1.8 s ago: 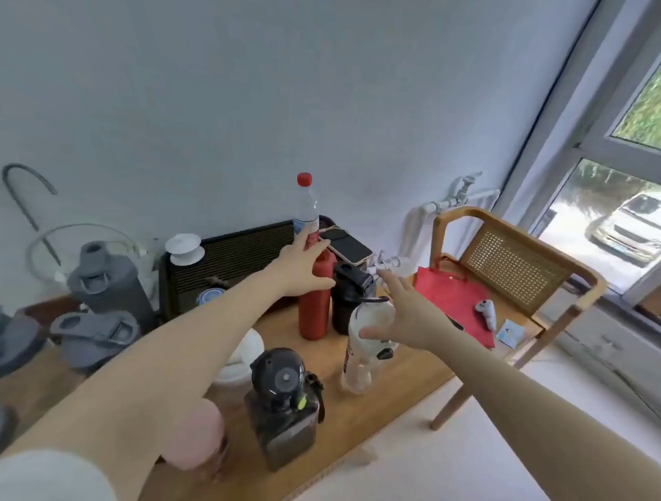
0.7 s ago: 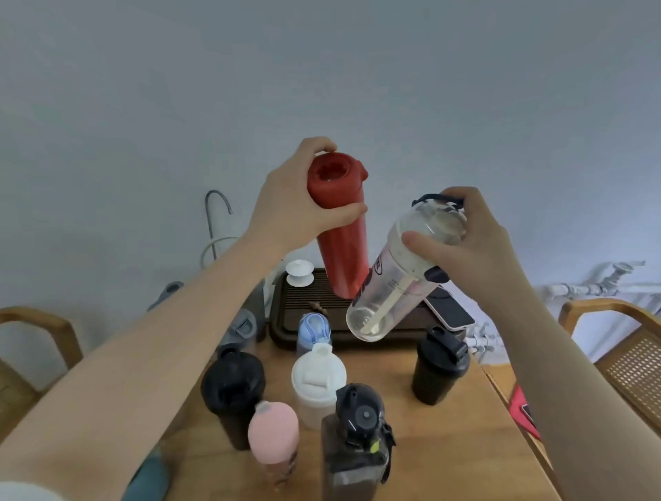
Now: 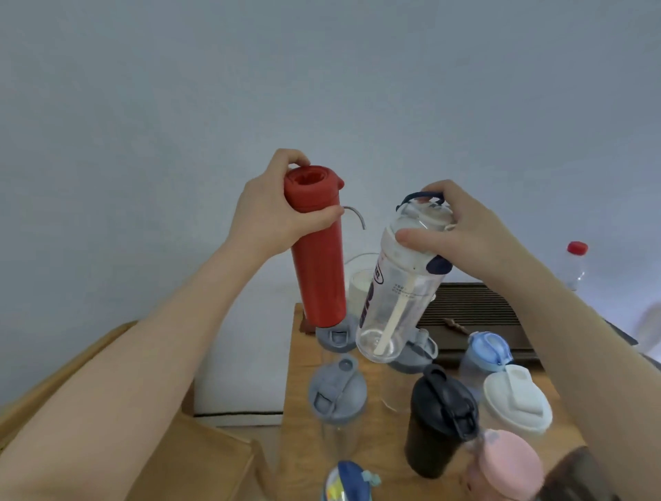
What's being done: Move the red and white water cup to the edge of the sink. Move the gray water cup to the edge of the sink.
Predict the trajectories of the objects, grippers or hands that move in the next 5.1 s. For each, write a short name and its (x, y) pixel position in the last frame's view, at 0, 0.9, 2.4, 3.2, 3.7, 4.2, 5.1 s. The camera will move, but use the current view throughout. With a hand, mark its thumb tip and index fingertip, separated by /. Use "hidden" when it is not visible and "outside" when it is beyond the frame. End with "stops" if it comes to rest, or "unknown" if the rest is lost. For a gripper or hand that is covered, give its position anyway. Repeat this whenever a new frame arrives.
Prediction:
red bottle: (318, 248) (308, 323) (308, 304) (308, 304) (309, 303) (314, 301) (315, 300)
clear straw bottle with white lid: (405, 281) (375, 276) (294, 355) (305, 361) (305, 361) (305, 361) (306, 349)
clear shaker with gray lid: (338, 339) (338, 339) (334, 334) (343, 319) (335, 304) (342, 295) (342, 295)
left hand: (342, 210)/(313, 169) (322, 308)/(308, 277) (311, 347)/(289, 313) (308, 301)/(296, 272) (318, 305)/(319, 279) (323, 302)/(321, 277) (306, 358)/(318, 322)
right hand: (399, 227)/(411, 199) (366, 238)/(378, 212) (307, 334)/(332, 286) (331, 322)/(341, 287) (324, 309)/(344, 274) (366, 294)/(388, 268) (349, 325)/(357, 321)

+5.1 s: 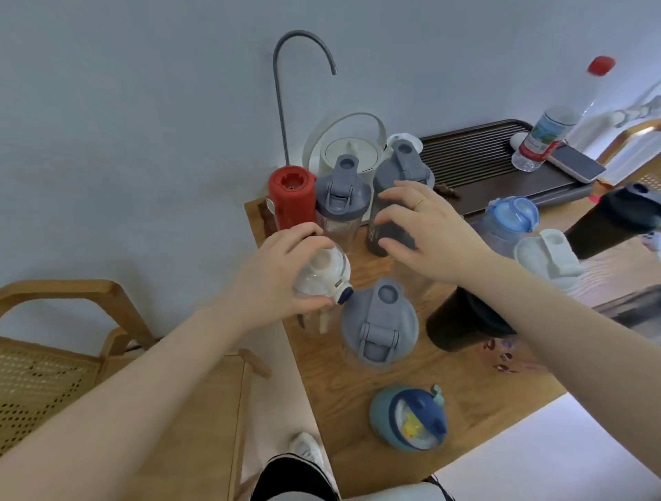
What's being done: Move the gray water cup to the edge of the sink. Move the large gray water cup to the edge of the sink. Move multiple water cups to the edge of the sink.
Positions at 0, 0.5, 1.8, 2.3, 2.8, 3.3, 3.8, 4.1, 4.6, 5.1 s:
clear straw bottle with white lid: (321, 286) (324, 290) (324, 290) (324, 290) (320, 297) (360, 257) (377, 256) (383, 256) (386, 254) (389, 259)
clear shaker with gray lid: (378, 329) (378, 329) (378, 329) (378, 329) (378, 329) (378, 329) (378, 329) (378, 329) (382, 325) (360, 321)
large square smoky gray bottle: (632, 318) (632, 318) outside (296, 61) (200, 195) (295, 265) (321, 261) (324, 271) (325, 251) (325, 251)
left hand: (335, 304)/(331, 248) (523, 267)/(513, 217) outside (361, 195)/(200, 28) (222, 263)/(133, 190) (304, 300)/(264, 253) (325, 297)/(295, 247) (345, 306)/(315, 265) (417, 355)/(374, 285) (396, 342)/(350, 287)
right hand: (381, 241)/(379, 228) (656, 234)/(654, 203) unknown

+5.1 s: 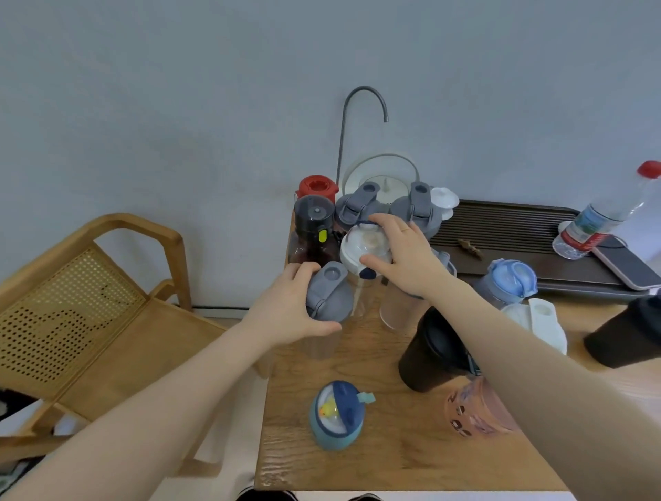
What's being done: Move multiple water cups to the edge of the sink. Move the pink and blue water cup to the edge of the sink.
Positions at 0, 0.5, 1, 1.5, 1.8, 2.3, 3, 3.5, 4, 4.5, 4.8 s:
clear straw bottle with white lid: (365, 260) (377, 267) (377, 263) (378, 264) (371, 250) stops
clear shaker with gray lid: (407, 300) (409, 277) (413, 273) (413, 275) (420, 269) stops
clear shaker with gray lid: (327, 308) (325, 323) (325, 323) (325, 323) (325, 323) (328, 308) (309, 313) (310, 305) (298, 304) stops
large black shaker: (436, 351) (436, 351) (436, 351) (436, 351) (436, 351) (405, 341) (361, 317) (359, 313) stops
teal kids' cup with navy lid: (338, 414) (338, 414) (338, 414) (338, 414) (338, 414) (338, 414) (338, 414) (338, 414) (337, 413) (420, 421) (486, 423)
left hand: (342, 325)/(325, 271) (390, 281)/(393, 222) (385, 269)/(389, 216) (397, 272)/(393, 214) (394, 279)/(395, 250) (347, 332)/(324, 266) (320, 339)/(324, 256) (320, 331)/(326, 262) (345, 444)/(360, 360) (447, 436)/(441, 376) (527, 441)/(518, 375)
right hand: (359, 256)/(368, 215) (400, 286)/(416, 245) (407, 277)/(422, 214) (408, 279)/(420, 223) (432, 312)/(438, 269) (404, 366)/(412, 286) (349, 343)/(374, 273) (349, 343)/(373, 274) (462, 394)/(481, 353) (545, 417)/(536, 363) (630, 374)/(638, 332)

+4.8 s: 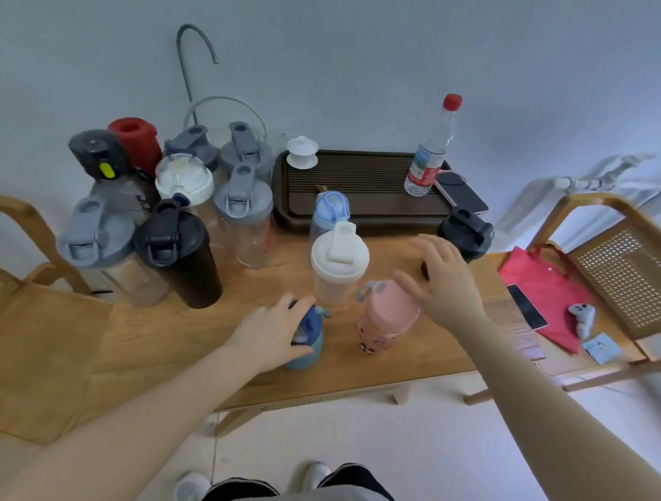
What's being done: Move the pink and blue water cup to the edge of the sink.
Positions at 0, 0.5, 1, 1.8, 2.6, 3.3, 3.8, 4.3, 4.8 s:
small black shaker: (462, 240) (450, 247) (453, 233) (255, 232) (260, 268) (267, 265) (256, 259) stops
white shaker: (338, 263) (338, 263) (338, 263) (338, 263) (338, 263) (338, 263) (342, 256) (321, 230) (304, 223)
translucent light blue bottle: (329, 215) (329, 215) (329, 215) (329, 215) (323, 224) (311, 217) (342, 206) (368, 228) (339, 224)
left hand: (319, 341)/(319, 288) (369, 264)/(347, 239) (409, 241)/(405, 217) (267, 248)/(262, 168) (252, 275)/(270, 231) (271, 290)/(273, 243) (340, 268)/(343, 213) (328, 250)/(333, 203) (311, 234)/(316, 189)
right hand: (392, 269)/(408, 236) (443, 251)/(470, 217) (446, 227)/(472, 197) (231, 223)/(261, 197) (315, 220)/(330, 184) (315, 221)/(329, 175) (341, 212)/(336, 185) (372, 221)/(367, 192) (336, 214)/(332, 182)

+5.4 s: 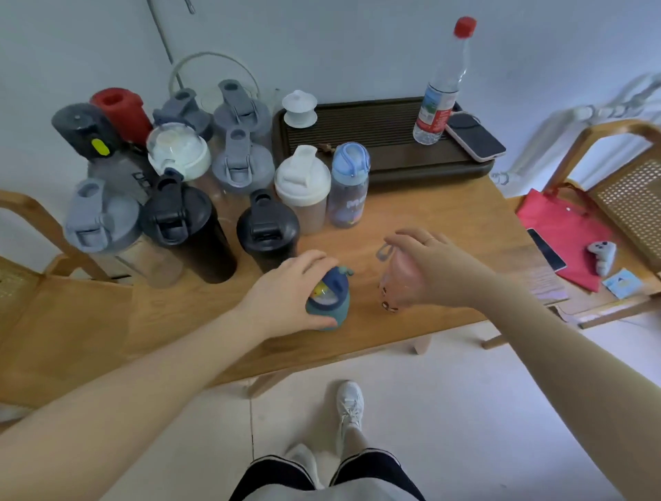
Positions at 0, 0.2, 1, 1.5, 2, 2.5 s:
pink patterned bottle: (401, 279) (399, 271) (359, 234) (340, 241) (326, 221) (323, 224)
teal kids' cup with navy lid: (328, 296) (330, 298) (374, 296) (389, 256) (360, 229) (360, 229)
left hand: (338, 322)/(340, 256) (337, 313)/(338, 259) (371, 249)/(363, 187) (354, 247)/(342, 197) (337, 231)/(324, 183) (280, 279)/(271, 208)
right hand: (387, 298)/(383, 235) (388, 273)/(392, 222) (375, 307)/(377, 265) (393, 256)/(390, 220) (361, 224)/(361, 189) (356, 255)/(376, 219)

